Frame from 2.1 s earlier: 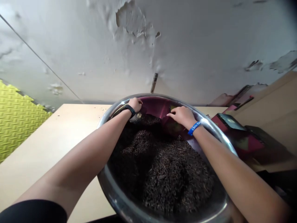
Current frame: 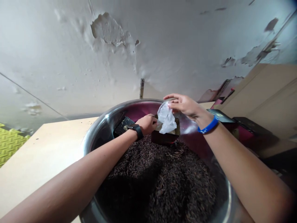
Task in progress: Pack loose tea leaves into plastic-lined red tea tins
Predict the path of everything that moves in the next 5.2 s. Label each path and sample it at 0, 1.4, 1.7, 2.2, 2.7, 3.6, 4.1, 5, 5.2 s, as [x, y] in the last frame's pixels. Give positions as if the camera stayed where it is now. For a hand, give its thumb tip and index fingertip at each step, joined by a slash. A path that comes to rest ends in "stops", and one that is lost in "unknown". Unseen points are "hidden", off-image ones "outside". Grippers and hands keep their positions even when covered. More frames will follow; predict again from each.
red tea tin: [165, 133] [163, 133] [157, 132] [155, 131] [157, 131] [161, 131] stops
clear plastic liner bag: [167, 118] [163, 117] [158, 115] [157, 116] [157, 115] [163, 117] stops
left hand: [159, 124]/[157, 126] [149, 115]/[151, 115] [152, 111]/[146, 117] [144, 111]/[144, 117] unknown
right hand: [169, 105]/[164, 100] [170, 118]/[170, 116] [166, 115]/[167, 116] [166, 118]/[166, 116] [165, 117]/[165, 117] [174, 113]/[171, 114] [175, 122]/[167, 110] [175, 123]/[177, 122] [178, 131]/[178, 128]

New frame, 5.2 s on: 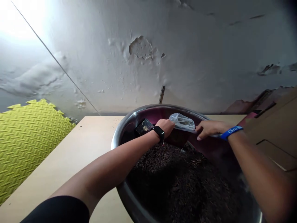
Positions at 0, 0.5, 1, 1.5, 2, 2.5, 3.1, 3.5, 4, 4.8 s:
red tea tin: [179, 134] [179, 131] [176, 136] [176, 135] [176, 137] [176, 139] [180, 134] [181, 135] stops
clear plastic liner bag: [182, 123] [180, 124] [177, 132] [176, 130] [179, 127] [180, 133] [181, 130] [182, 132] [181, 132] [182, 134]
left hand: [173, 126]/[171, 128] [166, 127]/[166, 128] [164, 121]/[163, 124] [162, 118]/[163, 118] [173, 124]/[173, 119] [170, 125]/[174, 121] [172, 124]/[173, 120] [174, 128]/[174, 123] stops
right hand: [197, 138]/[197, 135] [193, 121]/[189, 121] [179, 122]/[174, 124] [177, 121]/[175, 121] [176, 129]/[177, 133] unknown

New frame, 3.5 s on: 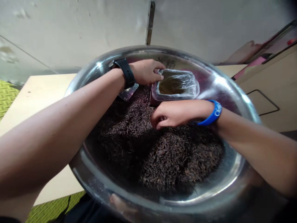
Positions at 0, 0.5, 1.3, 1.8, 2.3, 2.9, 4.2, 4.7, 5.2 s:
red tea tin: [174, 90] [173, 90] [172, 92] [167, 95] [170, 95] [172, 94] [172, 93] [174, 95] [176, 97]
clear plastic liner bag: [176, 85] [175, 85] [175, 89] [166, 91] [172, 91] [173, 90] [173, 91] [176, 93] [179, 96]
left hand: [165, 79]/[166, 73] [162, 80]/[164, 74] [163, 77]/[165, 75] [163, 75]/[166, 73] [163, 76]/[166, 75] [164, 75]/[164, 75] [185, 134]/[189, 130] [193, 113]/[201, 108] [186, 96]/[196, 90]
right hand: [160, 127]/[155, 131] [165, 140]/[163, 142] [162, 141]/[159, 141] [163, 87]/[159, 90] [174, 73]/[173, 74] [173, 75]/[170, 73] [174, 80]/[166, 78] unknown

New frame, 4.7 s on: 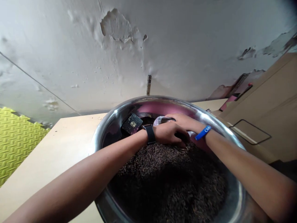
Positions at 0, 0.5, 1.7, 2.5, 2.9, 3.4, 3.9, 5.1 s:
left hand: [185, 146]/[191, 142] [178, 134]/[184, 129] [169, 127]/[176, 124] [169, 128]/[175, 125] [169, 128]/[175, 126] [170, 129]/[176, 128] [171, 131]/[174, 129] [168, 124]/[173, 124]

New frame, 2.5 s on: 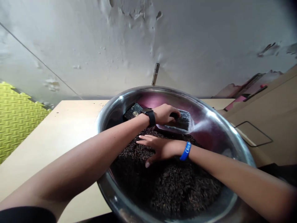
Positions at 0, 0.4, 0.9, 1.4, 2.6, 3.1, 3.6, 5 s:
red tea tin: [175, 125] [174, 125] [174, 123] [173, 124] [175, 122] [171, 124] [171, 123] [166, 118]
clear plastic liner bag: [178, 122] [177, 122] [177, 120] [176, 121] [178, 120] [171, 119] [172, 121] [169, 110]
left hand: [174, 120]/[180, 118] [173, 121]/[180, 119] [174, 122]/[181, 121] [176, 123]/[178, 122] [173, 117]/[178, 117] [173, 114]/[175, 114] [169, 115]/[173, 116] [165, 109]/[168, 109]
right hand: [150, 168]/[137, 141] [148, 152]/[144, 137] [150, 152]/[149, 148] [152, 151]/[151, 152] [153, 144]/[149, 147] [163, 129]/[160, 131] [173, 112]/[171, 113] [158, 136]/[154, 135]

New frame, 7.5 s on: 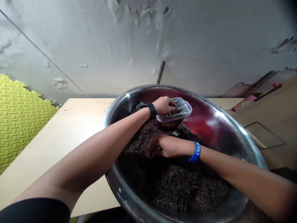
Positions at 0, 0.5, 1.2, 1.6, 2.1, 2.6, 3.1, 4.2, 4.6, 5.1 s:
red tea tin: [173, 116] [173, 117] [173, 119] [173, 119] [175, 120] stops
clear plastic liner bag: [176, 110] [178, 107] [174, 114] [174, 114] [176, 116] stops
right hand: [155, 155]/[151, 157] [167, 121]/[163, 119] [183, 104]/[180, 105] [183, 105]/[179, 106] [182, 109]/[178, 108] [183, 110]/[181, 108] [182, 111]/[180, 108] [181, 112]/[180, 110] [181, 109]/[179, 110] [181, 108]/[180, 110]

